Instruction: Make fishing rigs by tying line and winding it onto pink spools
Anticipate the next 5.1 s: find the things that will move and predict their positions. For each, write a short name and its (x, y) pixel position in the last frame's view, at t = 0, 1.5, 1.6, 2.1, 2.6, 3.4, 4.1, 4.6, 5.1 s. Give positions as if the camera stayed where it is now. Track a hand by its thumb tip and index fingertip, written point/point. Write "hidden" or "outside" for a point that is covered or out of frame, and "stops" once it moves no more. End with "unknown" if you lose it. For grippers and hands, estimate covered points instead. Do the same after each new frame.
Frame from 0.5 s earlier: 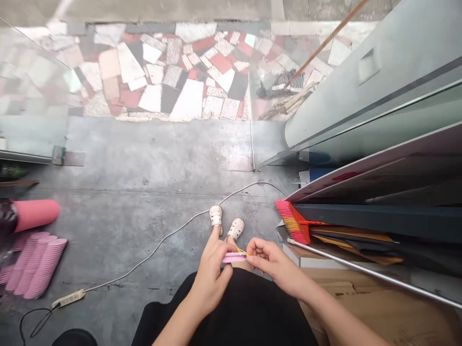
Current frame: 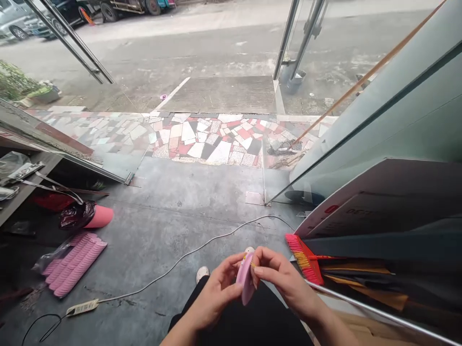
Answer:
pink foam spool: (246, 278) outside outside outside outside outside outside outside outside
left hand: (241, 287)/(246, 257) outside outside outside outside outside outside outside outside
right hand: (253, 267)/(257, 274) outside outside outside outside outside outside outside outside

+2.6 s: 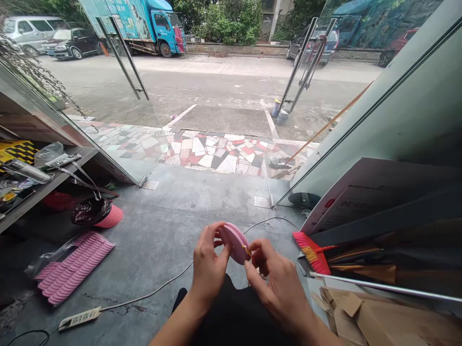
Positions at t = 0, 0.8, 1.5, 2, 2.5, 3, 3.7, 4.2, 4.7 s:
pink foam spool: (235, 242) (231, 233) (261, 268) (252, 280) (247, 276) (236, 246) (253, 293) (241, 253) (231, 245)
fishing line rig with yellow bead: (247, 251) (241, 240) (259, 264) (251, 274) (253, 275) (237, 244) (255, 289) (244, 251) (223, 241)
left hand: (229, 241)/(229, 228) (226, 229)/(222, 218) (257, 257)/(256, 237) (250, 263)/(245, 243) (243, 260)/(239, 244) (235, 245)/(228, 231) (250, 272)/(246, 251) (240, 248)/(232, 233) (236, 239)/(227, 226)
right hand: (248, 261)/(248, 259) (247, 248)/(243, 252) (256, 214)/(264, 225) (253, 225)/(260, 239) (254, 230)/(257, 244) (253, 259)/(251, 273) (256, 238)/(257, 255) (258, 257)/(255, 271) (254, 284)/(256, 296)

